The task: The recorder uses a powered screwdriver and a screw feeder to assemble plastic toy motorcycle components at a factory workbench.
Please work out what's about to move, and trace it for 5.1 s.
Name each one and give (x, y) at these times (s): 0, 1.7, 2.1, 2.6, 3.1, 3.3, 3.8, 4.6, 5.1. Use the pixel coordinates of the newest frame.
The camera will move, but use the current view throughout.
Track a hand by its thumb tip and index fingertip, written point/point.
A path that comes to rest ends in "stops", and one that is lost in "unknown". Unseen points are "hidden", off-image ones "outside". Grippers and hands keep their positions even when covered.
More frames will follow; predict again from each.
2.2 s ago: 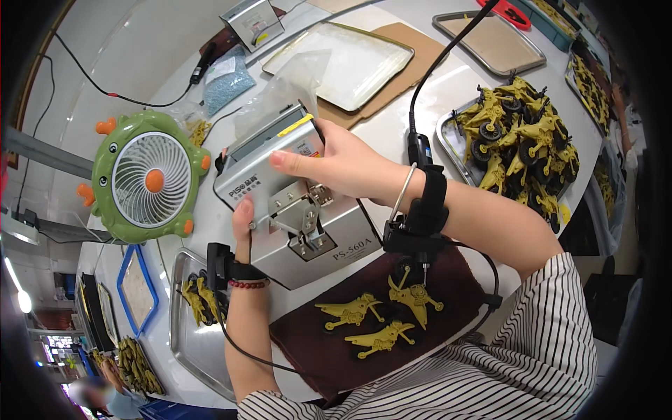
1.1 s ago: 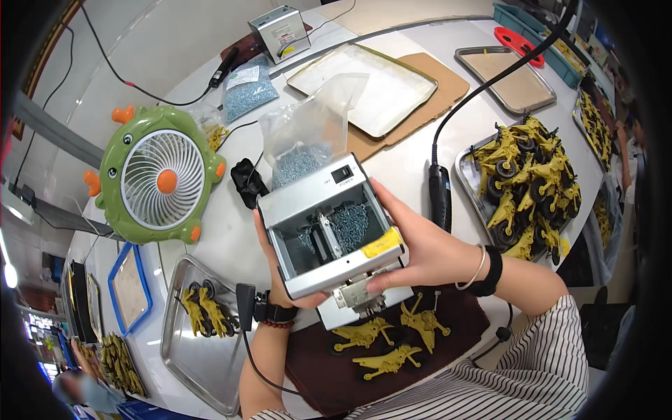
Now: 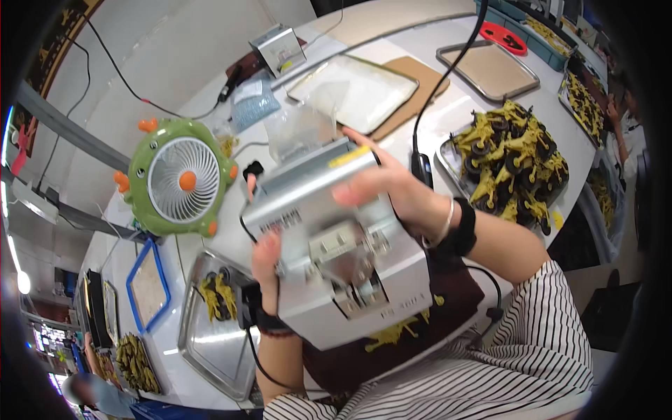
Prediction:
silver screw feeder machine: (334, 244) (342, 260) (345, 252) (320, 218) (337, 209) stops
black electric screwdriver: (422, 170) (422, 170) (422, 170) (422, 170) (422, 170) (422, 170) (422, 170) (422, 170) (421, 206)
left hand: (256, 229)/(271, 187) (291, 290)/(254, 199) (284, 269)/(253, 199) (286, 235)/(241, 172) (330, 239)/(271, 174) (334, 242)/(274, 178) (331, 295)/(264, 246) (361, 354)/(336, 332) (366, 351)/(346, 333)
right hand: (341, 188)/(328, 141) (376, 239)/(351, 136) (362, 213)/(348, 138) (338, 206)/(318, 117) (366, 215)/(336, 125) (373, 216)/(335, 131) (361, 201)/(335, 141) (448, 224)/(445, 195) (421, 204)/(436, 165)

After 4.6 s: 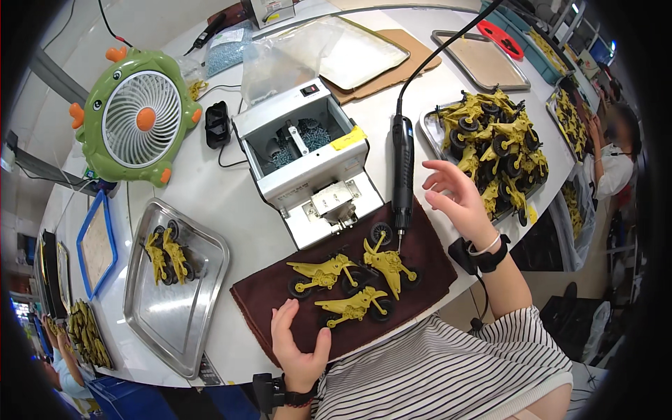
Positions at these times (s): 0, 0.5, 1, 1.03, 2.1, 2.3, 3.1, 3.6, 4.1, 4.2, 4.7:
black electric screwdriver: (403, 173) (402, 171) (402, 170) (402, 170) (451, 231) (442, 254) (438, 236) (367, 215) (325, 348) (316, 353) (286, 376)
yellow toy motorcycle: (355, 307) (355, 307) (355, 307) (355, 307) (358, 302) (356, 301) (341, 304) stops
left hand: (321, 333)/(295, 306) (327, 329)/(305, 307) (328, 327)/(306, 307) (328, 327)/(306, 307) (352, 320)/(339, 298) (352, 320)/(334, 300) (414, 312)/(382, 277) (420, 323)/(386, 276) (411, 318)/(383, 273) (407, 307)/(385, 273) (400, 301)/(385, 272)
right hand: (428, 195)/(426, 166) (399, 172)/(418, 136) (390, 177)/(419, 129) (390, 177)/(419, 129) (456, 219)/(463, 184) (463, 236)/(470, 197) (546, 222)/(553, 163) (410, 169)/(387, 116) (387, 379)/(420, 347) (377, 386)/(407, 357) (353, 393)/(359, 384)

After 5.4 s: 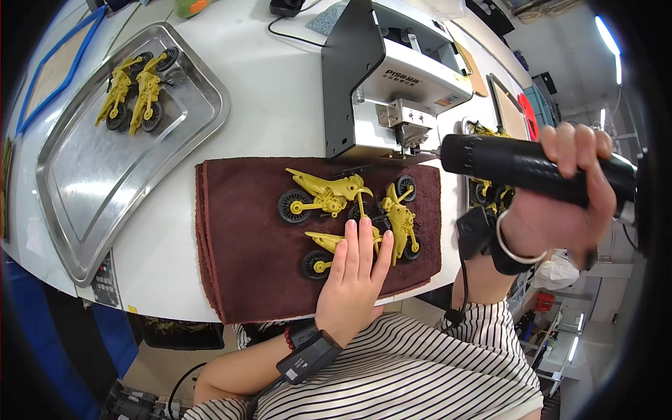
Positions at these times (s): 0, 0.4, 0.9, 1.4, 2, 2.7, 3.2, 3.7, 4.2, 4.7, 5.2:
black electric screwdriver: (536, 168) (524, 158) (448, 249) (444, 248) (550, 180) (531, 179) (506, 210) (421, 198) (434, 220) (540, 157) (527, 147)
left hand: (379, 304)/(387, 235) (379, 305)/(386, 235) (380, 291)/(384, 233) (395, 291)/(388, 239) (400, 312)/(413, 286) (396, 274)/(393, 208) (414, 288)/(410, 233) (403, 231)/(377, 181) (390, 228)/(366, 176) (399, 256)/(369, 184) (398, 256)/(366, 186)
right hand: (601, 192)/(606, 152) (566, 161)/(567, 119) (459, 283)/(498, 230) (404, 273)/(437, 216) (604, 205)/(613, 173) (563, 185)/(568, 153) (550, 237)/(568, 183) (399, 213)/(432, 153) (414, 248)/(464, 194) (586, 167)/(591, 127) (558, 145)/(557, 114)

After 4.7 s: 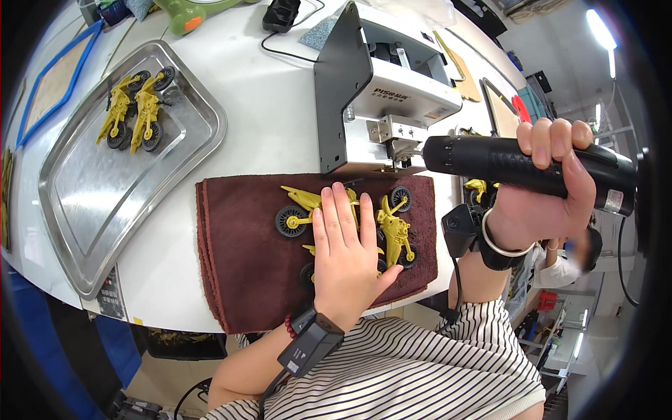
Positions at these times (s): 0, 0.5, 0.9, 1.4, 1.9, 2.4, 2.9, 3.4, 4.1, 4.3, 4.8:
black electric screwdriver: (530, 168) (516, 159) (450, 169) (390, 122) (496, 229) (510, 243) (505, 254) (505, 269) (503, 274) (492, 264) (491, 274)
yellow toy motorcycle: (309, 262) (309, 262) (309, 262) (309, 262) (309, 262) (309, 262) (318, 270) (381, 262) (253, 335) (139, 380) hidden
yellow toy motorcycle: (319, 204) (319, 204) (319, 204) (319, 204) (319, 210) (321, 212) (330, 214) (412, 221) (261, 287) (126, 360) hidden
yellow toy motorcycle: (394, 228) (394, 228) (394, 228) (394, 228) (394, 228) (394, 228) (394, 228) (395, 205) (311, 312) (282, 340) (286, 331)
left hand: (397, 265)/(366, 197) (396, 265)/(363, 199) (395, 259)/(366, 197) (401, 257)/(368, 196) (393, 259)/(366, 202) (324, 295)/(303, 245) (335, 283)/(330, 241) (383, 274)/(414, 241) (268, 332)/(266, 321) (169, 371)/(153, 370) (257, 281)/(251, 262)
right hand: (577, 175)/(582, 135) (548, 156)/(547, 125) (470, 179)/(472, 121) (351, 131)/(353, 83) (515, 238)/(544, 189) (521, 239)/(526, 215) (510, 253)/(513, 231) (512, 273)/(519, 253) (525, 283)/(534, 255) (521, 273)/(528, 244) (518, 280)/(525, 251)

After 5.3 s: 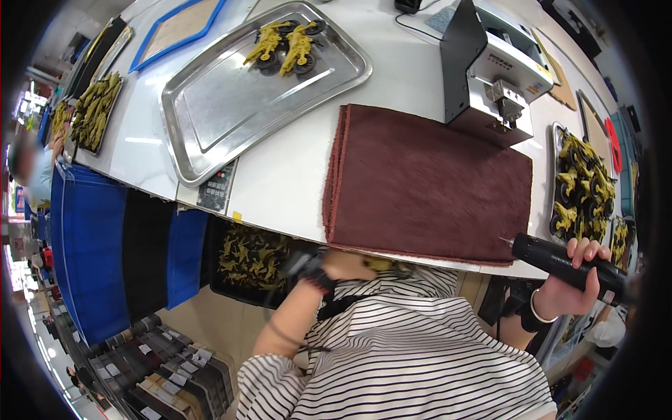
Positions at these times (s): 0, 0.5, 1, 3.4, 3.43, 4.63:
black electric screwdriver: (571, 268) (571, 255) (572, 265) (584, 260) (588, 259) (602, 170)
yellow toy motorcycle: (269, 44) (269, 44) (274, 33) (476, 161) stops
yellow toy motorcycle: (299, 48) (299, 48) (301, 41) (466, 218) stops
left hand: (371, 275)/(371, 251) (229, 262)/(233, 260) (307, 65)/(282, 40) (460, 238)/(472, 210) (459, 235)/(469, 205) (452, 233)/(460, 202)
right hand: (592, 277)/(600, 252) (590, 265)/(598, 237) (579, 271)/(587, 249) (602, 281)/(611, 258) (605, 280)/(615, 257) (610, 174)/(618, 156)

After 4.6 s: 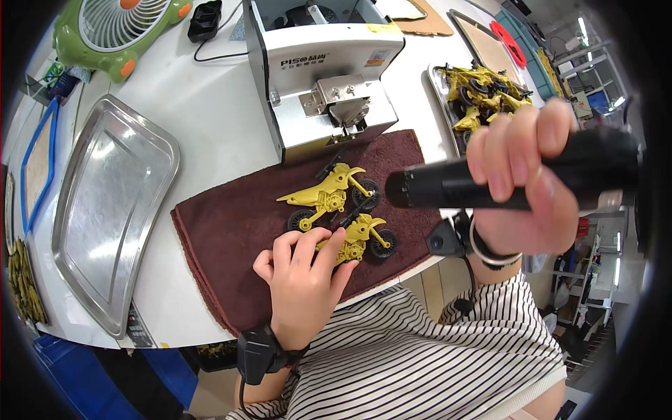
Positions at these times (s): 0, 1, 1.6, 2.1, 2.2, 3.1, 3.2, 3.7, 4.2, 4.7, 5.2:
black electric screwdriver: (512, 176) (525, 158) (469, 88) (452, 129) (448, 132) (446, 176) (432, 179) (445, 197) (475, 121) (480, 233) (459, 250)
left hand: (346, 266)/(337, 236) (324, 206)/(320, 184) (319, 208)/(318, 181) (317, 207)/(316, 179) (316, 208)/(314, 180) (322, 207)/(316, 179) (323, 207)/(315, 179) (324, 204)/(317, 178) (320, 209)/(314, 181) (343, 270)/(340, 240) (341, 265)/(337, 240)
right hand: (530, 183)/(543, 136) (617, 187)/(622, 144) (494, 66)/(475, 13) (420, 130)/(428, 83) (410, 135)/(423, 87) (455, 188)/(474, 130) (429, 190)/(450, 135) (469, 210)/(511, 168) (526, 132)/(531, 69) (482, 268)/(520, 215) (431, 279)/(466, 236)

